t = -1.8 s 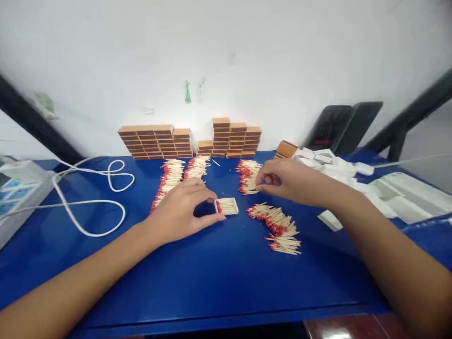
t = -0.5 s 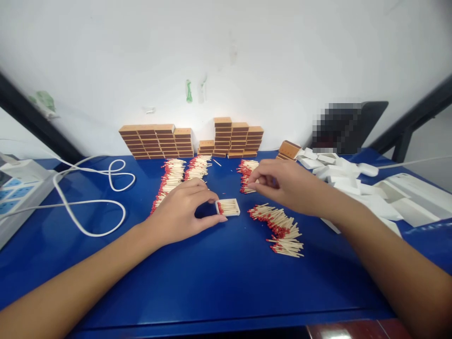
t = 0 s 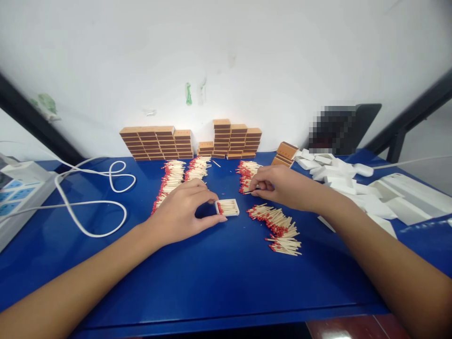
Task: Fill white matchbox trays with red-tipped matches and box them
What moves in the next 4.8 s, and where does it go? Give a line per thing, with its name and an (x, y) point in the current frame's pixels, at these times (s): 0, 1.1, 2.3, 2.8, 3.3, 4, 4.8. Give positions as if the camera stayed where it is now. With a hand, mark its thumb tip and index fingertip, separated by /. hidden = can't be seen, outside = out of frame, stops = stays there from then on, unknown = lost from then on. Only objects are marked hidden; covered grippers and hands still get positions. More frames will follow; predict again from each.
red-tipped match: (247, 193) (227, 204) hidden hidden hidden hidden hidden
red-tipped match: hidden hidden (249, 194) (249, 194) (245, 196) (227, 206) hidden
right hand: (253, 192)/(252, 196) (236, 200)/(238, 205) (262, 194)/(263, 196) (257, 192)/(261, 196) (253, 193)/(255, 197) (233, 207)/(236, 211) (250, 191)/(248, 195)

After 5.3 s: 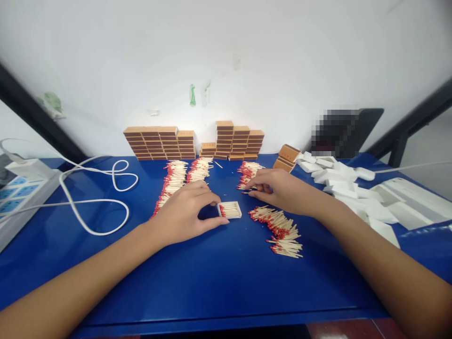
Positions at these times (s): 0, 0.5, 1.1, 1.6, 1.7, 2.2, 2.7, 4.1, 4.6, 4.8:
red-tipped match: (245, 192) (245, 195) (228, 208) hidden hidden hidden hidden hidden hidden hidden
red-tipped match: hidden hidden hidden hidden hidden (246, 190) (249, 192) (230, 205) hidden hidden
right hand: (251, 192)/(245, 193) (251, 193)/(256, 198) (235, 208)/(238, 211) (240, 206)/(245, 211) (242, 198)/(249, 204) (255, 190)/(256, 193) (257, 191)/(260, 196) (235, 204)/(241, 208) (256, 185)/(257, 188) (254, 188)/(256, 193)

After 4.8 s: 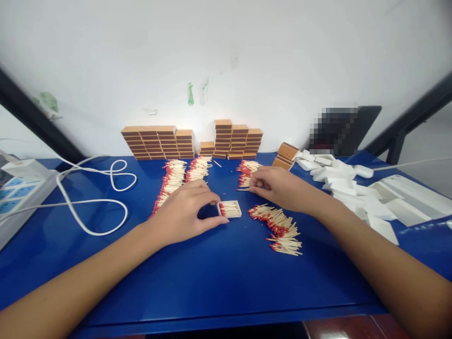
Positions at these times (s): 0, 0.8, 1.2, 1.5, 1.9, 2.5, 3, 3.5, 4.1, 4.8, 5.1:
red-tipped match: (243, 189) (242, 192) (243, 193) (233, 199) (228, 205) hidden hidden hidden hidden hidden hidden
red-tipped match: hidden hidden hidden hidden hidden (242, 190) (235, 198) (228, 204) hidden hidden hidden
red-tipped match: hidden hidden hidden hidden hidden hidden hidden hidden (244, 187) (236, 195) (228, 206)
right hand: (252, 187)/(254, 192) (250, 190)/(254, 195) (249, 191)/(254, 196) (239, 197)/(246, 202) (236, 203)/(239, 207) (249, 188)/(250, 192) (240, 195)/(247, 200) (235, 201)/(237, 206) (252, 185)/(254, 190) (240, 197)/(247, 200) (234, 205)/(239, 207)

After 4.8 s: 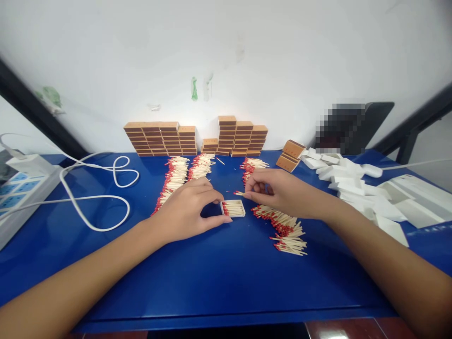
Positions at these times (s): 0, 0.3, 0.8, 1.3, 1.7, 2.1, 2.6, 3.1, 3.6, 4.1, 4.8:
brown matchbox sleeve: (294, 149) (294, 149) (294, 149) (294, 149) (294, 149) (294, 149) (294, 149) (294, 149) (294, 149) (293, 149) (269, 152)
red-tipped match: (239, 193) (231, 204) (229, 204) hidden hidden hidden hidden hidden hidden hidden hidden
right hand: (243, 195)/(251, 199) (237, 203)/(242, 206) (237, 203)/(238, 207) (236, 201)/(242, 205) (237, 201)/(245, 205) (236, 201)/(246, 206) (238, 201)/(249, 206) (240, 207)/(250, 212) (243, 197)/(249, 201) (298, 138)/(303, 143) (275, 146)/(277, 151)

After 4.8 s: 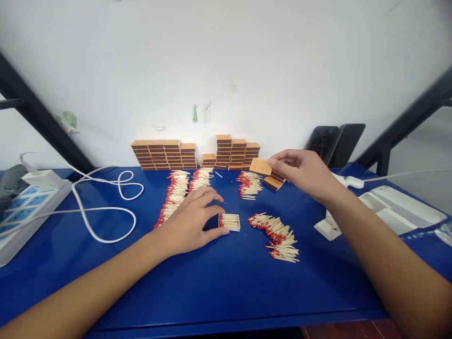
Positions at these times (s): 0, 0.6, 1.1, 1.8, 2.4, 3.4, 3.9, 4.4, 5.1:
white matchbox tray with matches: (230, 222) (219, 198) (219, 198) (220, 197) (218, 210) hidden hidden hidden hidden
brown matchbox sleeve: (261, 167) (240, 191) (237, 193) (239, 190) (231, 202) (225, 217) (223, 211) (219, 209) (195, 143)
left hand: (228, 232)/(226, 217) (221, 207)/(212, 194) (222, 207)/(214, 194) (223, 211)/(217, 193) (229, 227)/(223, 197) (232, 246)/(230, 201) (233, 238)/(227, 205) (229, 238)/(224, 203) (188, 174)/(190, 178)
right hand: (266, 162)/(269, 165) (241, 181)/(242, 188) (237, 183)/(241, 192) (239, 180)/(240, 186) (232, 188)/(227, 197) (226, 204)/(221, 229) (232, 194)/(220, 227) (228, 206)/(218, 193) (203, 148)/(195, 148)

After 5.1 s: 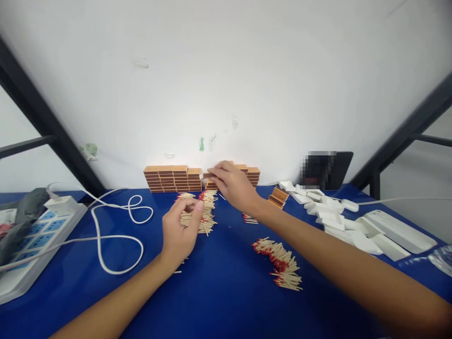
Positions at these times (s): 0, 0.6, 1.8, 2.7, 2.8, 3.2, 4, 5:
brown matchbox sleeve: (208, 176) (193, 169) (198, 169) stops
empty white matchbox tray: hidden hidden (295, 187) (293, 174) (281, 177) (238, 244) stops
red-tipped match: hidden hidden hidden hidden hidden hidden (251, 222) (241, 231)
left hand: (202, 205)/(202, 207) (221, 226)/(220, 225) (226, 232)/(232, 227) (227, 232)/(230, 228) (225, 230)/(229, 225) (233, 247)/(231, 229) (233, 256)/(228, 243) (231, 250)/(229, 239)
right hand: (213, 177)/(206, 176) (195, 172)/(195, 174) (291, 185)/(294, 186) (295, 178)/(296, 181) (283, 180)/(284, 183) (247, 242)/(246, 241) (256, 221)/(257, 223) (245, 229)/(250, 233)

